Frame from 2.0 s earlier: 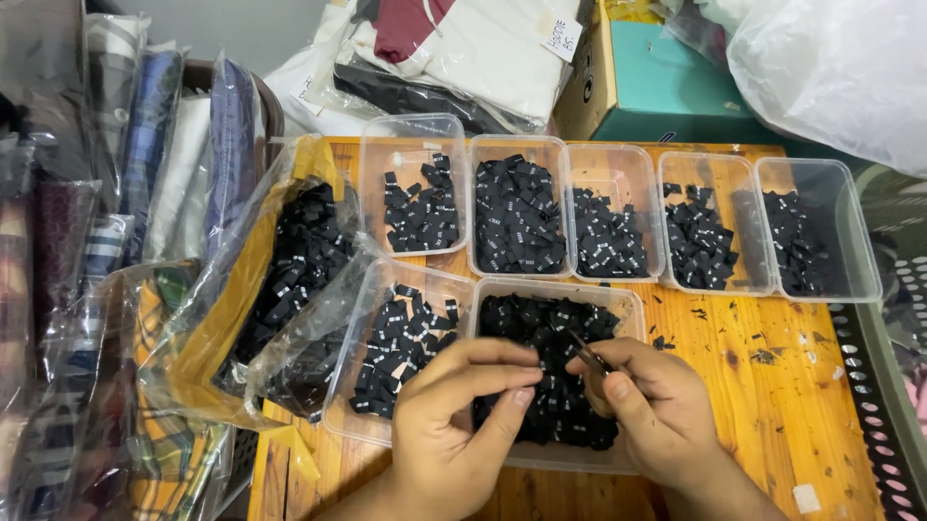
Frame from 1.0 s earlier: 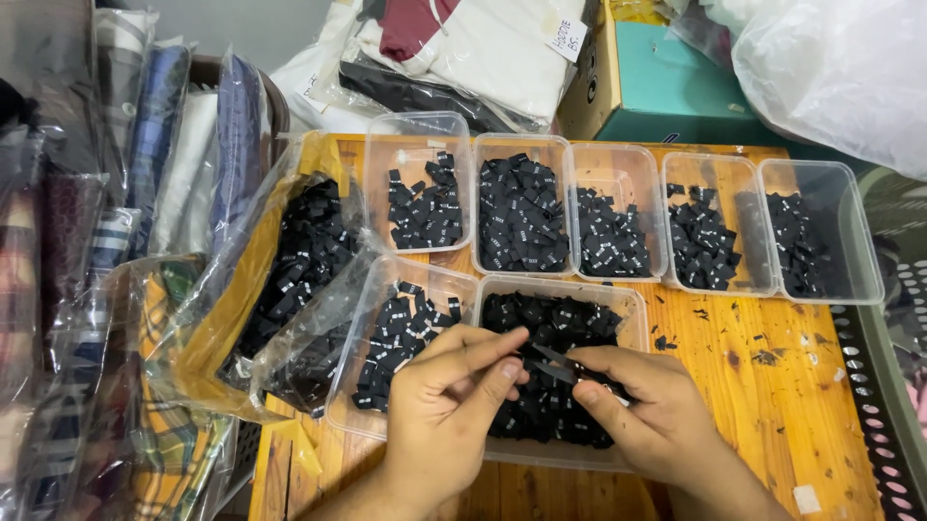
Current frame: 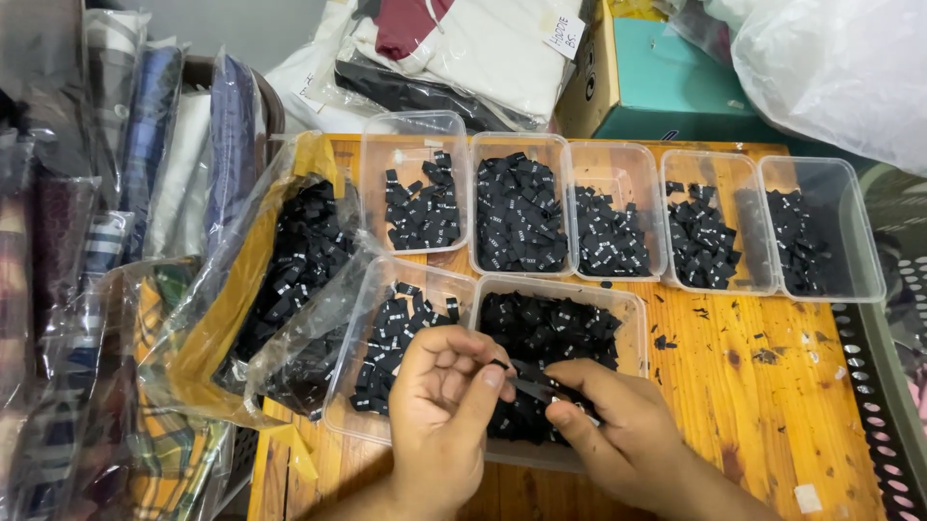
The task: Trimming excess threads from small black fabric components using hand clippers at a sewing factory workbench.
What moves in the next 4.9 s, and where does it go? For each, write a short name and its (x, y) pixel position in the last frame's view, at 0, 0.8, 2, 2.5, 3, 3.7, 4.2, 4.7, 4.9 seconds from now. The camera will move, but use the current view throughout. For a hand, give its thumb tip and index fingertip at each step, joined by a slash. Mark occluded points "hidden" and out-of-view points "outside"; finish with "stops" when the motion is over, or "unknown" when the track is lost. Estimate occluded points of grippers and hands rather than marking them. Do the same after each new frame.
metal thread clippers: (550, 389) (545, 390) (551, 391) (552, 393) (560, 390) (557, 393) (566, 377) (596, 398) (604, 401)
small black fabric label: (508, 370) (506, 373) (511, 374) (511, 377) (515, 374) (516, 377) (527, 373) (558, 417) (559, 414)
left hand: (498, 369)/(482, 355) (499, 380)/(482, 371) (504, 382)/(478, 367) (506, 385)/(478, 369) (506, 382)/(477, 369) (513, 387)/(488, 371) (518, 382)/(492, 371) (560, 427)/(548, 415) (568, 441)/(539, 410)
right hand: (559, 411)/(545, 385) (552, 412)/(537, 392) (559, 411)/(545, 388) (559, 412)/(548, 390) (568, 407)/(555, 387) (561, 408)/(553, 389) (577, 395)/(561, 375) (570, 413)/(569, 419) (572, 418)/(577, 411)

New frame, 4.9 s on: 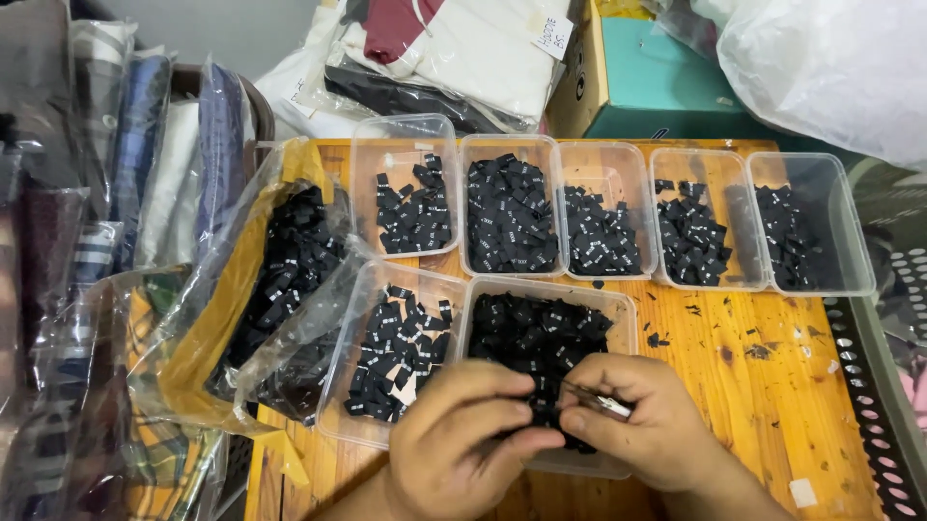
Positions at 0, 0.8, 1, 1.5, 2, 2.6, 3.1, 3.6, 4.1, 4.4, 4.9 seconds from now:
metal thread clippers: (594, 399) (633, 311) (604, 275) (585, 325) (529, 396) (511, 388) (515, 373) (517, 371) (568, 347) (551, 359) (533, 393)
small black fabric label: (549, 414) (592, 290) (563, 260) hidden hidden hidden hidden hidden hidden hidden hidden
small black fabric label: hidden hidden hidden hidden hidden hidden hidden hidden (518, 380) (515, 377) (482, 367)
left hand: (554, 441)/(525, 410) (425, 359)/(420, 363) (412, 363)/(409, 358) (436, 370)/(436, 366) (416, 371)/(424, 362) (412, 374)/(411, 372) (397, 355)/(393, 347) (399, 356)/(395, 346) (519, 417)/(515, 364) (512, 392)/(515, 374) (480, 378)/(467, 372)
right hand: (562, 418)/(568, 411) (602, 315)/(603, 297) (584, 279)/(586, 264) (579, 332)/(559, 301) (542, 394)/(516, 380) (522, 399)/(504, 379) (508, 383)/(507, 376) (511, 386)/(510, 378) (541, 382)/(541, 376) (525, 382)/(521, 372) (546, 410)/(524, 418)

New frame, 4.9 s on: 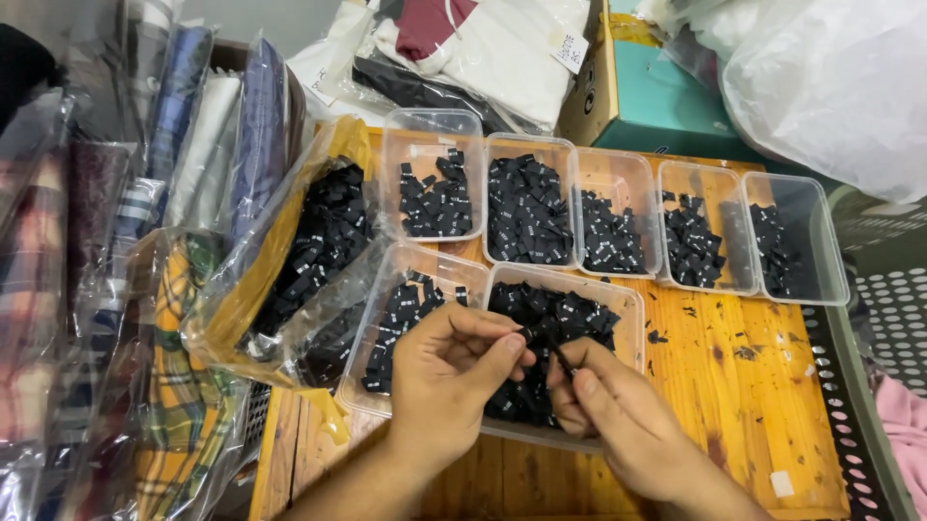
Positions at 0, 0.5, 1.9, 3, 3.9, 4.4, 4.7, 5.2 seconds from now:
small black fabric label: (524, 334) (528, 346) (537, 350) stops
left hand: (521, 345)/(510, 338) (527, 354)/(508, 335) (537, 359)/(515, 338) stops
right hand: (579, 378)/(551, 390) (561, 397)/(535, 377) (568, 390)/(549, 380) (568, 394)/(549, 374) stops

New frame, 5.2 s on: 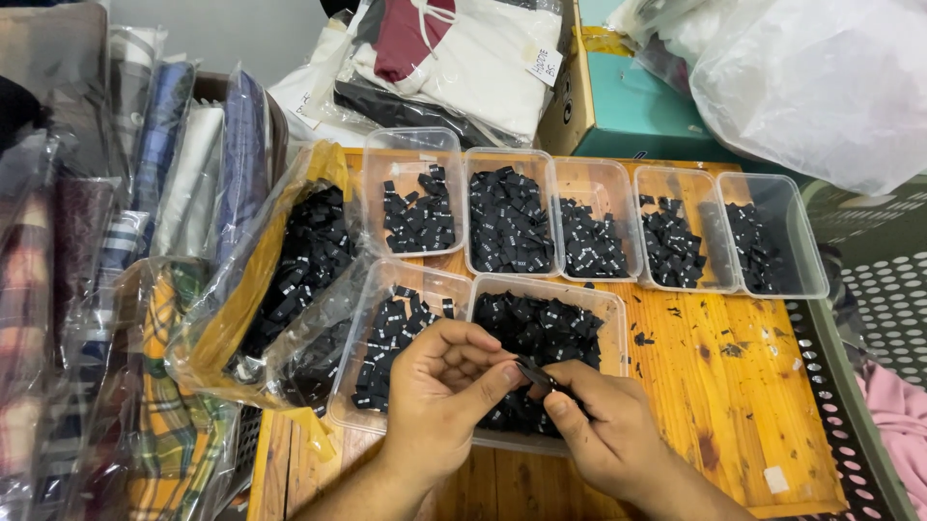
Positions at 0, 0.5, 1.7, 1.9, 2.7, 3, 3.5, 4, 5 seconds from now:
metal thread clippers: (547, 381) (546, 382) (547, 381) (558, 362) (591, 374) (609, 339) (686, 310) (861, 305) (824, 300)
small black fabric label: (519, 360) (517, 361) (518, 361) (525, 361) (544, 378) (574, 360) (634, 311) hidden hidden
left hand: (516, 370)/(493, 349) (517, 371)/(494, 348) (516, 370)/(497, 349) (520, 370)/(499, 351) (539, 390)/(528, 366) (513, 370)/(522, 364) (506, 368)/(516, 364) (481, 350)/(484, 344) (454, 375)/(466, 362)
right hand: (553, 399)/(533, 386) (552, 397)/(532, 385) (554, 401)/(531, 384) (573, 389)/(545, 379) (557, 381)/(558, 379) (583, 363)/(585, 374) (653, 323)/(657, 339) (819, 291)/(823, 304) (788, 286)/(787, 294)

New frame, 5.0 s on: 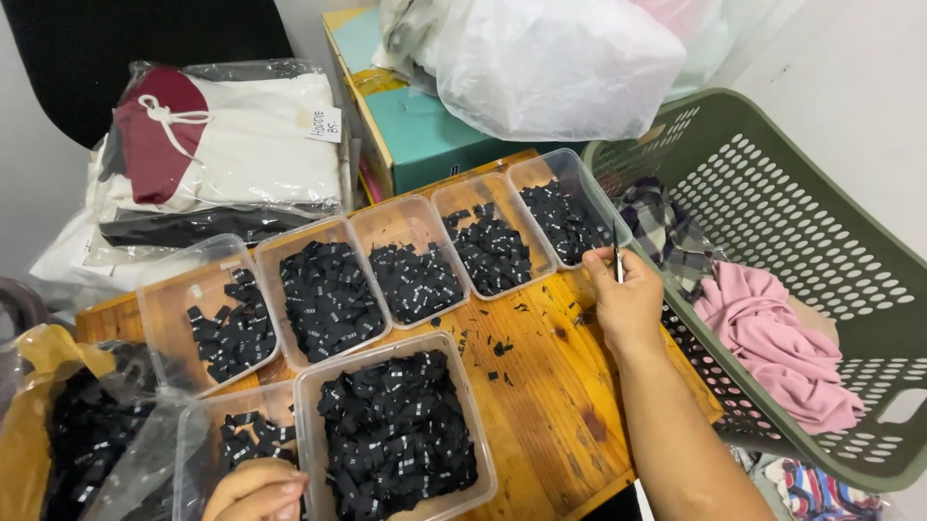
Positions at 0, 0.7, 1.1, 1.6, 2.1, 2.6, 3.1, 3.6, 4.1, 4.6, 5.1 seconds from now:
metal thread clippers: (617, 256) (609, 263) (492, 385) (419, 492) (421, 471) (420, 466) (439, 469) outside (446, 463) (447, 407) (440, 408)
small black fabric label: hidden hidden hidden hidden hidden hidden (363, 448) (377, 471) (376, 443) (348, 422) (349, 419)
left hand: (296, 501)/(304, 480) (276, 483)/(272, 478) (239, 489)/(233, 491) (219, 505)/(218, 509) (224, 499)/(225, 502) (266, 485)/(266, 485) (318, 479)/(313, 456) (372, 473)/(375, 447) (376, 456)/(360, 409) (343, 434)/(345, 417) (343, 433)/(345, 406)
right hand: (588, 255)/(590, 262) (589, 263)/(584, 251) (482, 393)/(457, 381) (442, 452)/(384, 461) (443, 442)/(425, 450) (404, 461)/(417, 440) (375, 448)/(363, 440) (393, 475)/(376, 487) (429, 426)/(414, 400) (443, 420)/(430, 395) (442, 420)/(432, 394)

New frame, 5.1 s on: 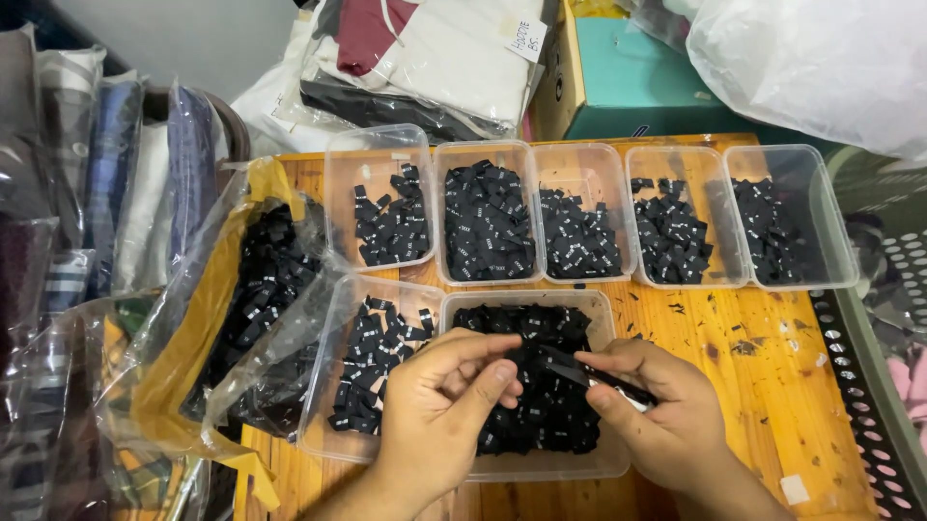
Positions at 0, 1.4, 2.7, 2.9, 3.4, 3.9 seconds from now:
metal thread clippers: (592, 378) (563, 392) stops
small black fabric label: (519, 353) (509, 373) stops
left hand: (510, 365)/(518, 339) (507, 383)/(509, 373) (512, 388)/(510, 378) (515, 389)/(513, 381) stops
right hand: (594, 392)/(584, 360) (568, 404)/(559, 380) stops

